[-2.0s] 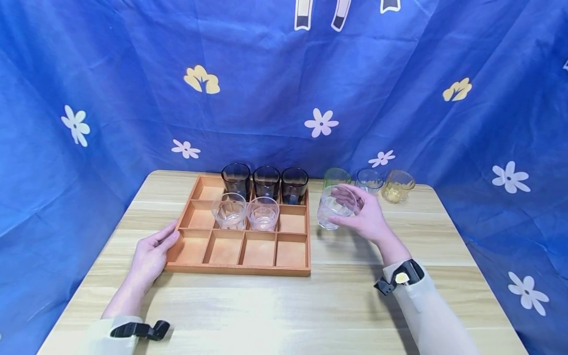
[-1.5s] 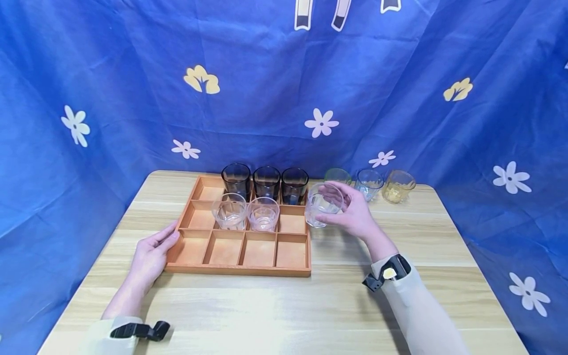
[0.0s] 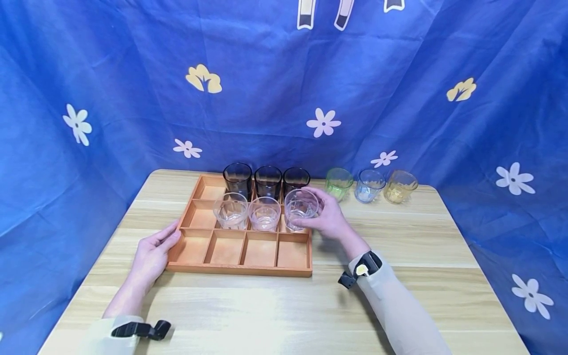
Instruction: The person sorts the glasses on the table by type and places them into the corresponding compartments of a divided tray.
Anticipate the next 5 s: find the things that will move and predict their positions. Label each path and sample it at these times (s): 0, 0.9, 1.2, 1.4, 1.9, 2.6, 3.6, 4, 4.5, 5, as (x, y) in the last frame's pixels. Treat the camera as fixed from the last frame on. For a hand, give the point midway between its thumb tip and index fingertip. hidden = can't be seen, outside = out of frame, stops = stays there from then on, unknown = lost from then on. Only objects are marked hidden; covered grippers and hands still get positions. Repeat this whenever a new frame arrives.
right hand: (282, 207) (277, 215) (282, 214) (290, 212) (313, 204) (331, 199) (324, 181) stops

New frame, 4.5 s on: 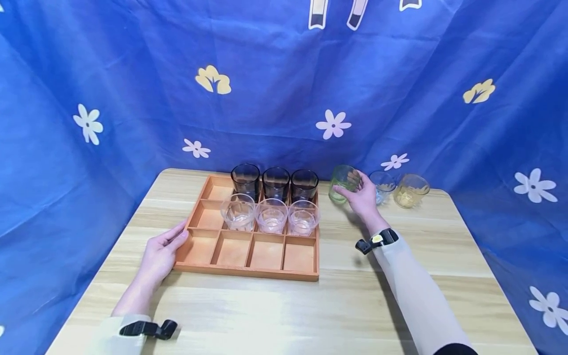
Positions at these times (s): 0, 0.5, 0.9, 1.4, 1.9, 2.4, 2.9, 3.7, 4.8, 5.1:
green glass: (343, 184) (346, 186) (342, 188) (324, 191) (296, 197) (267, 210) (245, 225) (235, 238) (230, 244) (228, 245)
right hand: (330, 179) (332, 181) (326, 185) (307, 189) (279, 196) (248, 210) (227, 227) (217, 240) (211, 246) (209, 246)

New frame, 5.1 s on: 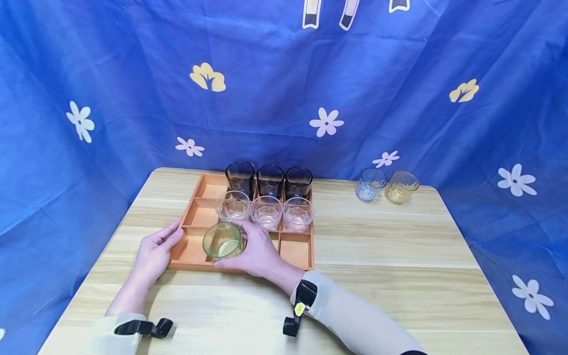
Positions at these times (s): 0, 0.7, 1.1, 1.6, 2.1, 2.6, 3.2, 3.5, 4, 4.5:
right hand: (205, 244) (216, 243) (239, 240) (281, 222) (316, 203) (335, 197) (354, 191) (361, 189) (364, 185) (364, 182)

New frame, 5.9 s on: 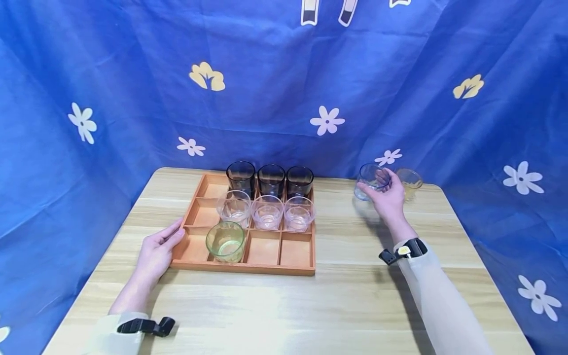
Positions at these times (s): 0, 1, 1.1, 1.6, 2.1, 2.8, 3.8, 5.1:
blue glass: (371, 182) (349, 195) (345, 196) (318, 205) (289, 215) (269, 234) (265, 242) (262, 243)
right hand: (357, 175) (333, 190) (328, 192) (299, 205) (269, 215) (250, 235) (244, 244) (257, 243)

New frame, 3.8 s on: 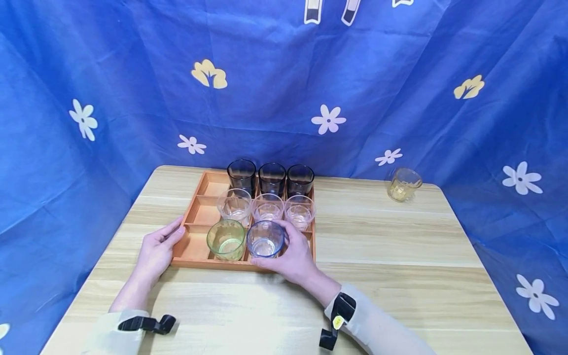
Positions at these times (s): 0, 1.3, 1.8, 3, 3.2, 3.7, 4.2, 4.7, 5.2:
right hand: (245, 242) (258, 241) (294, 230) (401, 191) (404, 188) (404, 184) (396, 180) (394, 180) (384, 179)

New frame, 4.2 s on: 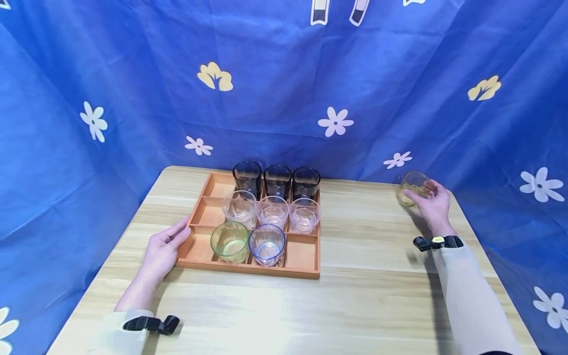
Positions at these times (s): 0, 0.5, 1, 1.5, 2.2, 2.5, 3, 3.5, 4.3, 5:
yellow glass: (414, 188) (411, 190) (402, 188) (385, 197) (353, 217) (338, 225) (320, 234) (309, 241) (302, 247) (303, 248)
right hand: (405, 184) (404, 183) (392, 183) (372, 194) (339, 216) (323, 223) (304, 234) (293, 242) (286, 248) (291, 248)

